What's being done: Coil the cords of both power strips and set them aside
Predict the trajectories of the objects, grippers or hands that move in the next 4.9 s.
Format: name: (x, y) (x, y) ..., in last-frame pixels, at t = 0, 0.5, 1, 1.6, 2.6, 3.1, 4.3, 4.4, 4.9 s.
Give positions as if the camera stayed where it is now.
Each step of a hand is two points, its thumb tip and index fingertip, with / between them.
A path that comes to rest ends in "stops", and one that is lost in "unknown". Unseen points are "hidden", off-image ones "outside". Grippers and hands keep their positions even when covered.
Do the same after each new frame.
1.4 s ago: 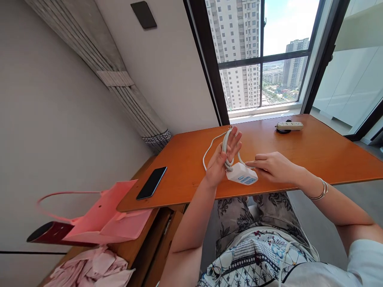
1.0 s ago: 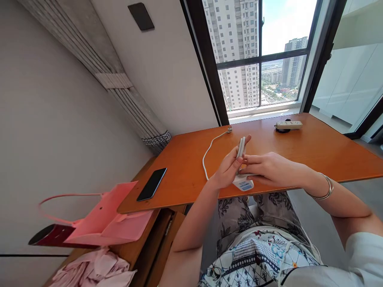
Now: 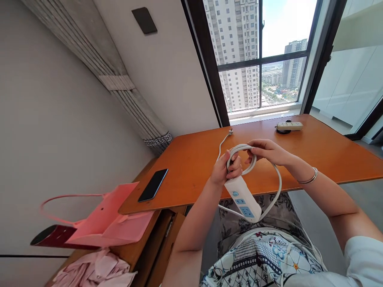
white power strip with blue sockets: (242, 196) (245, 193) (246, 192) (238, 175) (234, 170) (244, 185) (230, 187) (230, 187) (233, 168)
left hand: (228, 144)/(230, 161) (235, 145)/(235, 164) (227, 143)/(226, 163) (200, 136)/(209, 157) (224, 152)/(228, 161) unknown
right hand: (249, 150)/(243, 152) (252, 148)/(244, 151) (249, 150)/(245, 152) (268, 139)/(267, 135) (250, 167)/(247, 169) (240, 168)/(235, 165) (260, 155)/(254, 148) (258, 159)/(251, 151) (256, 171)/(242, 157)

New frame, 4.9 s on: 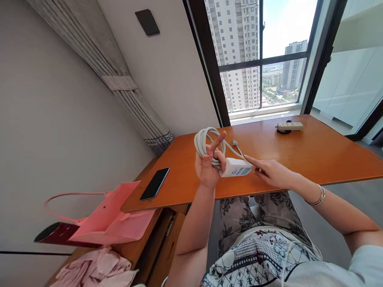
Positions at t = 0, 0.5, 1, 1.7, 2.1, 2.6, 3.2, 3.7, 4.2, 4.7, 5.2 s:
white power strip with blue sockets: (235, 167) (235, 170) (239, 174) (242, 182) (242, 193) (236, 193) (233, 172) (241, 177) (241, 206) (240, 202) (247, 182)
right hand: (257, 170)/(243, 156) (250, 167)/(243, 164) (244, 164)/(242, 165) (249, 170)/(246, 162) (250, 150)/(247, 150) (251, 153)/(243, 154) (259, 166)/(251, 161) (254, 163)/(254, 172) (244, 155)/(232, 130) (245, 144)/(249, 150) (263, 152)/(253, 151)

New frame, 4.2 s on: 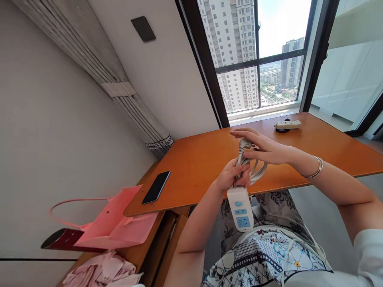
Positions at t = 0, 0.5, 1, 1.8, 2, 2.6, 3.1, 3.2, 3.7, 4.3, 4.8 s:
white power strip with blue sockets: (240, 206) (239, 202) (246, 182) (249, 146) (248, 152) (250, 154) (257, 148) (257, 148) (257, 152) (265, 151) (306, 138)
left hand: (239, 166)/(240, 173) (235, 146)/(241, 159) (219, 144)/(228, 147) (236, 149)/(245, 148) (237, 153)/(247, 152) (237, 150)/(245, 151) (249, 162)/(246, 156) (248, 160)/(245, 158) (237, 151)/(240, 157) (245, 152)/(248, 157) (247, 160)/(246, 159)
right hand: (241, 155)/(228, 132) (242, 144)/(247, 151) (261, 152)/(251, 151) (253, 140)/(251, 130) (251, 143)/(248, 150) (252, 148)/(253, 150) (261, 143)/(258, 145) (261, 144)/(258, 145) (261, 151)/(258, 150) (269, 151)/(268, 148) (308, 138)/(308, 136)

